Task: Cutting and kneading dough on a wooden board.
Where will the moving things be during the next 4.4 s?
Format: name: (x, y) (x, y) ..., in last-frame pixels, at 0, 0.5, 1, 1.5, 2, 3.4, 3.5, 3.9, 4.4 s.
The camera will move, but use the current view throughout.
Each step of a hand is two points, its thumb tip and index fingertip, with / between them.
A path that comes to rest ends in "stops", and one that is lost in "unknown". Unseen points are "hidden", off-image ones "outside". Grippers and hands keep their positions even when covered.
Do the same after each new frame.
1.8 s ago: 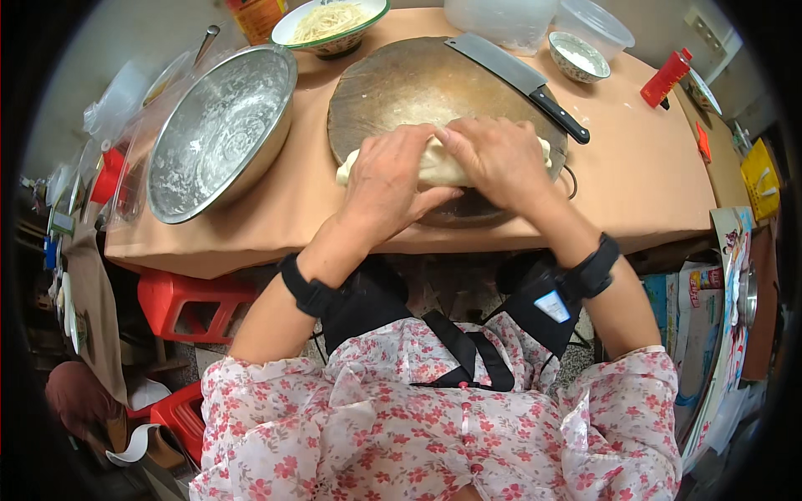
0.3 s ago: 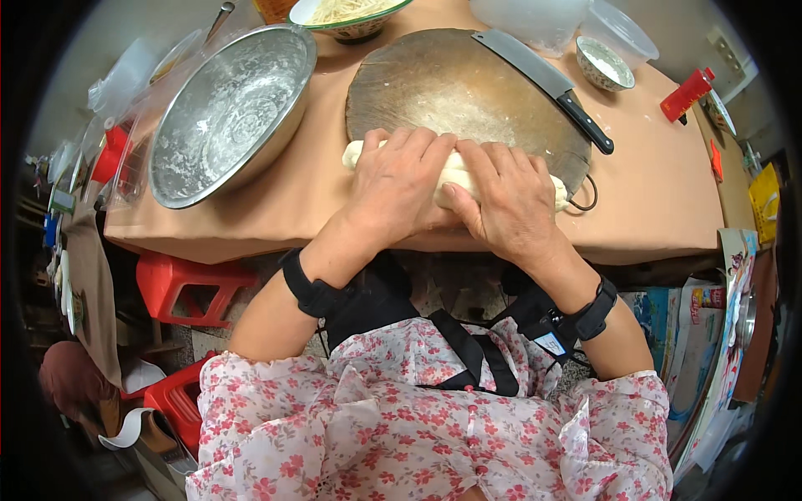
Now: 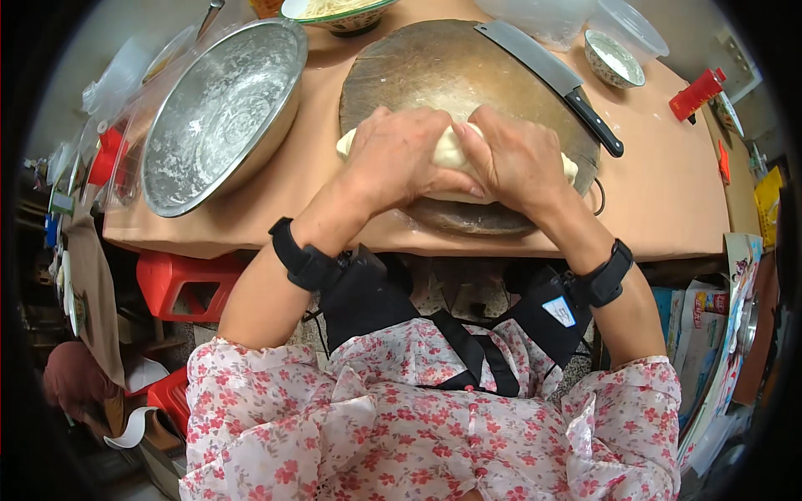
pale dough: (455, 158) (460, 129) (464, 169) (468, 126) (466, 157) (471, 104) (469, 105) (469, 125) (467, 132)
left hand: (475, 192)/(441, 136) (474, 158)/(457, 106) (469, 199)/(481, 131) (492, 137)/(463, 96) (477, 205)/(475, 142) (483, 82)/(450, 65) (475, 77)/(448, 66) (462, 114)/(455, 90) (447, 157)/(446, 107)
right hand: (451, 133)/(482, 137) (464, 102)/(490, 97) (470, 196)/(492, 144) (470, 95)/(501, 108) (499, 158)/(513, 129) (478, 58)/(494, 82) (475, 60)/(492, 84) (479, 111)/(484, 100) (458, 134)/(481, 119)

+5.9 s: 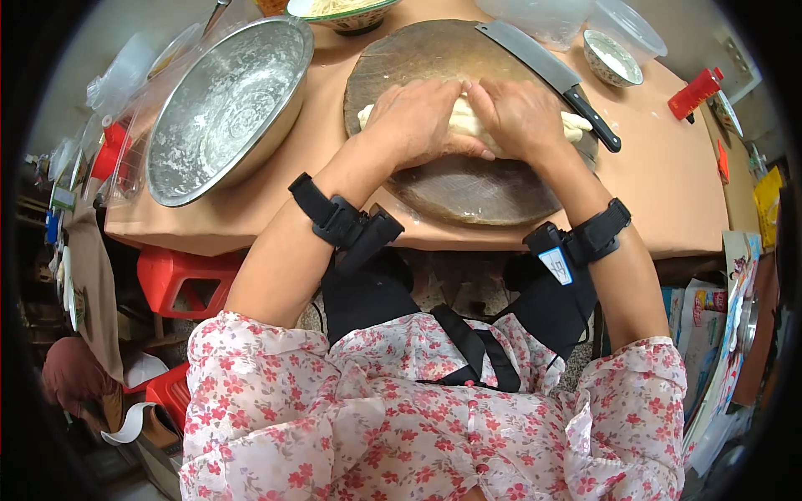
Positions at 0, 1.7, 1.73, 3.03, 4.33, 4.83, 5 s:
pale dough: (469, 121) (471, 121) (473, 122) (477, 156) (483, 154) (485, 147) (485, 145)
left hand: (486, 156)/(460, 90) (492, 145)/(462, 96) (490, 148)/(465, 96) (472, 185)/(490, 150) (495, 163)/(464, 105) (506, 132)/(473, 108) (502, 121)/(475, 107)
right hand: (466, 86)/(481, 101) (477, 84)/(486, 99) (478, 88)/(487, 102) (495, 120)/(490, 118) (503, 105)/(502, 109) (502, 88)/(504, 105) (504, 88)/(504, 99)

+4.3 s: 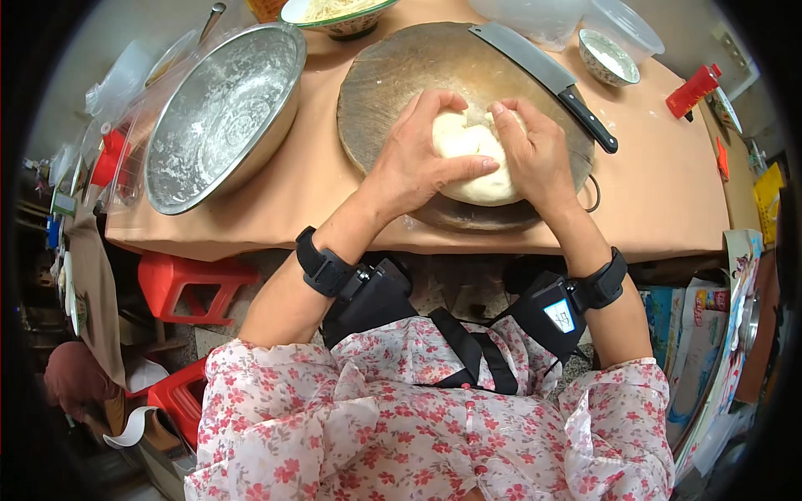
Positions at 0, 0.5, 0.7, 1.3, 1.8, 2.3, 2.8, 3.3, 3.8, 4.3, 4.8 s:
pale dough: (476, 158) (478, 151) (479, 148) (478, 169) (483, 133) (476, 146) (476, 149) (461, 180) (461, 169) (462, 161) (475, 170)
left hand: (488, 167)/(457, 109) (498, 136)/(466, 111) (495, 125)/(469, 111) (490, 171)/(472, 130) (488, 78)/(467, 85) (477, 112)/(444, 100) (477, 114)/(453, 98) (454, 138)/(449, 134) (458, 104)/(436, 120) (460, 103)/(437, 116) (474, 124)/(455, 129)
right hand: (495, 108)/(495, 112) (495, 91)/(498, 108) (497, 91)/(498, 102) (500, 137)/(500, 123) (493, 77)/(493, 91) (496, 108)/(499, 111) (506, 80)/(498, 86) (469, 131)/(479, 137) (472, 100)/(481, 123) (472, 94)/(482, 115) (487, 81)/(486, 113)

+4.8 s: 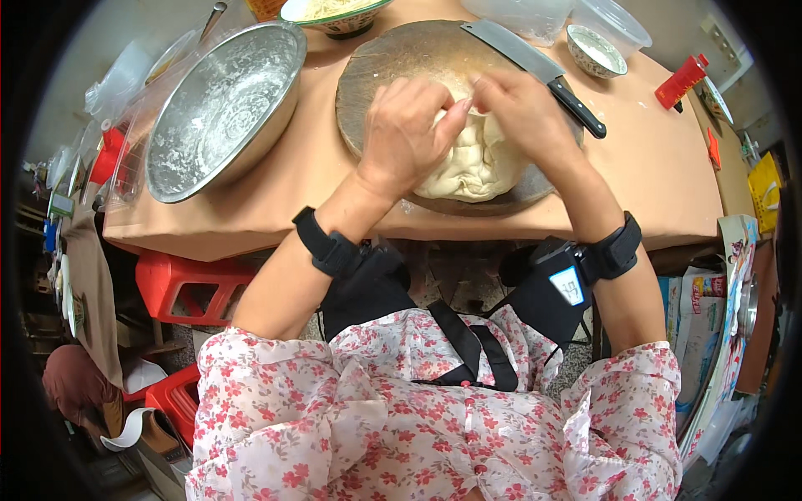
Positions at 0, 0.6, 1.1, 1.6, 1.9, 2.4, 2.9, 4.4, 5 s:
pale dough: (469, 154) (461, 169) (461, 148) (460, 166) (458, 164) (470, 170) (467, 163) (466, 151) (461, 149)
left hand: (466, 110)/(449, 114) (456, 119)/(444, 122) (458, 78)/(439, 88) (461, 95)/(445, 113) (448, 108)/(433, 117) (469, 128)/(443, 126) (448, 99)/(438, 124) (456, 103)/(462, 96) (447, 187)/(457, 129)
right hand: (477, 70)/(477, 102) (462, 113)/(479, 128) (466, 80)/(478, 101) (460, 82)/(470, 106) (468, 99)/(475, 114) (474, 106)/(484, 114) (492, 91)/(493, 118) (472, 103)/(484, 114) (473, 195)/(482, 133)

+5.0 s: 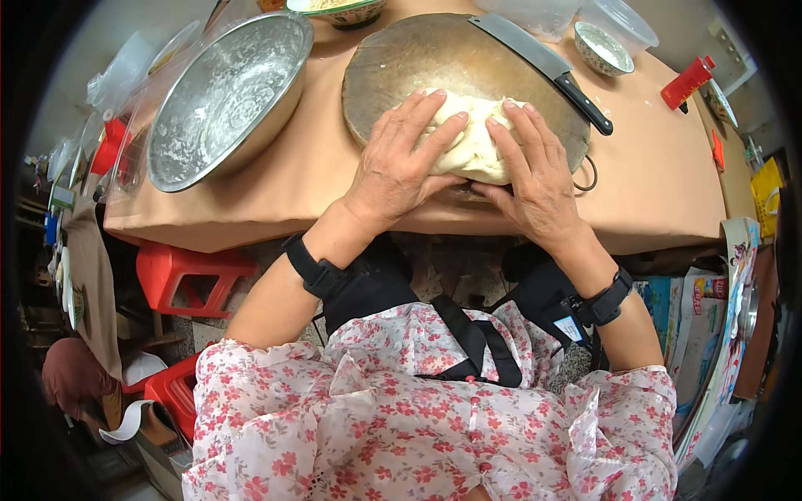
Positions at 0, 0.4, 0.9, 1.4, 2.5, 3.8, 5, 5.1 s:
pale dough: (469, 140) (471, 108) (466, 87) (467, 90) (462, 86) (470, 110) (476, 97) (474, 97)
left hand: (454, 178)/(465, 119) (461, 92)/(452, 82) (451, 43)/(435, 52) (454, 55)/(434, 61) (461, 74)/(441, 51) (460, 79)/(449, 73) (465, 56)/(449, 71) (465, 56)/(449, 71)
right hand: (480, 187)/(491, 124) (482, 103)/(499, 87) (491, 43)/(491, 53) (496, 71)/(495, 58) (466, 57)/(496, 71) (472, 75)/(485, 82) (513, 121)/(530, 90) (510, 118)/(530, 90)

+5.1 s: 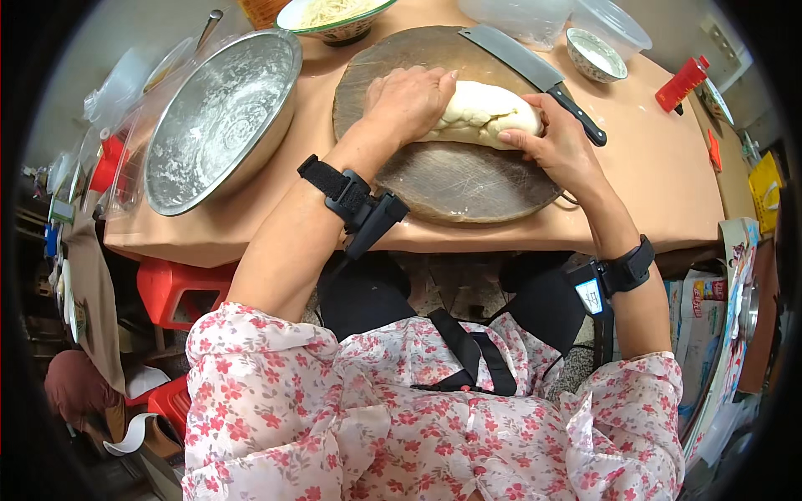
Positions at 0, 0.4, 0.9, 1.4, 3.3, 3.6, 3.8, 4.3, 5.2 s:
pale dough: (464, 114) (459, 112) (456, 114) (453, 114) (448, 142) (451, 154) (450, 137) (454, 108) (456, 170)
left hand: (452, 73)/(438, 87) (452, 81)/(442, 88) (452, 83)/(439, 88) (449, 84)/(436, 89) (452, 155)/(452, 117) (454, 203)/(454, 146) (462, 157)/(450, 107) (443, 80)/(444, 69) (451, 253)/(463, 182)
right hand: (500, 135)/(520, 104) (485, 132)/(525, 111) (495, 121)/(493, 90) (494, 136)/(493, 105) (476, 152)/(489, 122) (474, 186)/(489, 146) (467, 143)/(479, 113) (468, 61)/(470, 71) (487, 230)/(490, 174)

